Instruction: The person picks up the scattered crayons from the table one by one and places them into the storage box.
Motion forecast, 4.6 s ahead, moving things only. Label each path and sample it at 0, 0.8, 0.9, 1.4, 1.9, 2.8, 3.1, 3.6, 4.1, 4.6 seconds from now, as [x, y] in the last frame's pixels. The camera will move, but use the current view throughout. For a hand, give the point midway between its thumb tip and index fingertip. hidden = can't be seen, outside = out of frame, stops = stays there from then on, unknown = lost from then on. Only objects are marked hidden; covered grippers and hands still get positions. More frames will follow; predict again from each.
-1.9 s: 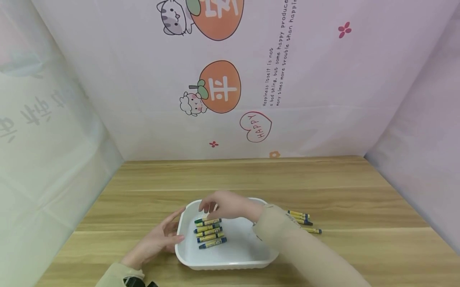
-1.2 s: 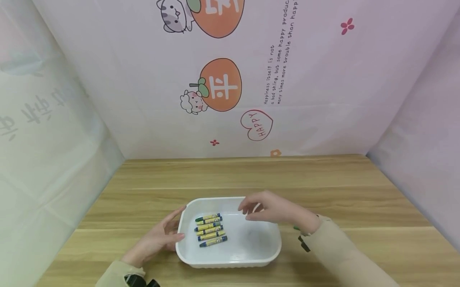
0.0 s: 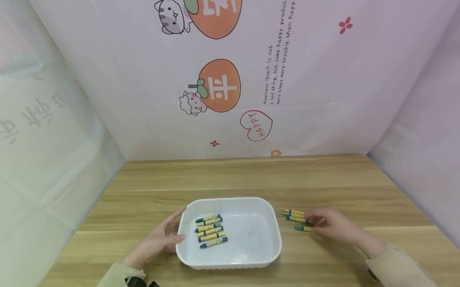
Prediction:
teal crayon: [308, 229] [309, 230] [309, 229] [295, 213] [229, 205] [212, 244] [220, 259] stops
right hand: [310, 225] [315, 232] [314, 231] [300, 214] [237, 206] [219, 243] [218, 241] [220, 224] [246, 217] [270, 213]

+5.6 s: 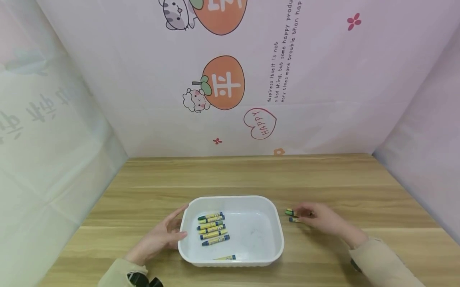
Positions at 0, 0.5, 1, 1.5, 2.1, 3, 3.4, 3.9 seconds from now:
dark blue crayon: [302, 220] [303, 223] [304, 228] [292, 214] [230, 212] [220, 246] stops
right hand: [299, 216] [301, 225] [303, 227] [290, 211] [229, 214] [218, 245] [218, 240] [230, 222]

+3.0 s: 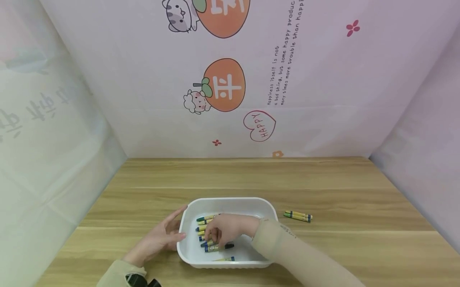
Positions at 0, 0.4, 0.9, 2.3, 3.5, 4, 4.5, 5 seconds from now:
yellow crayon: [299, 214] [299, 214] [299, 214] [299, 214] [301, 204] [264, 194] [237, 211] [238, 217]
right hand: [217, 246] [217, 241] [229, 223] [300, 210] [299, 203] [264, 194] [239, 210] [238, 216]

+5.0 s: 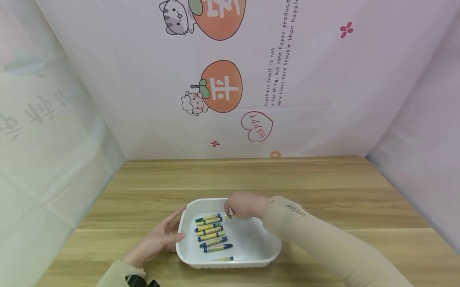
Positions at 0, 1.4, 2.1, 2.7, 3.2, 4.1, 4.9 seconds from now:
yellow crayon: [236, 216] [239, 232] stops
light green crayon: [295, 216] [295, 216] [295, 216] [295, 216] [294, 216] [252, 201] [238, 221]
right hand: [236, 216] [248, 212] [277, 205] [292, 208] [294, 215] [252, 202] [236, 221]

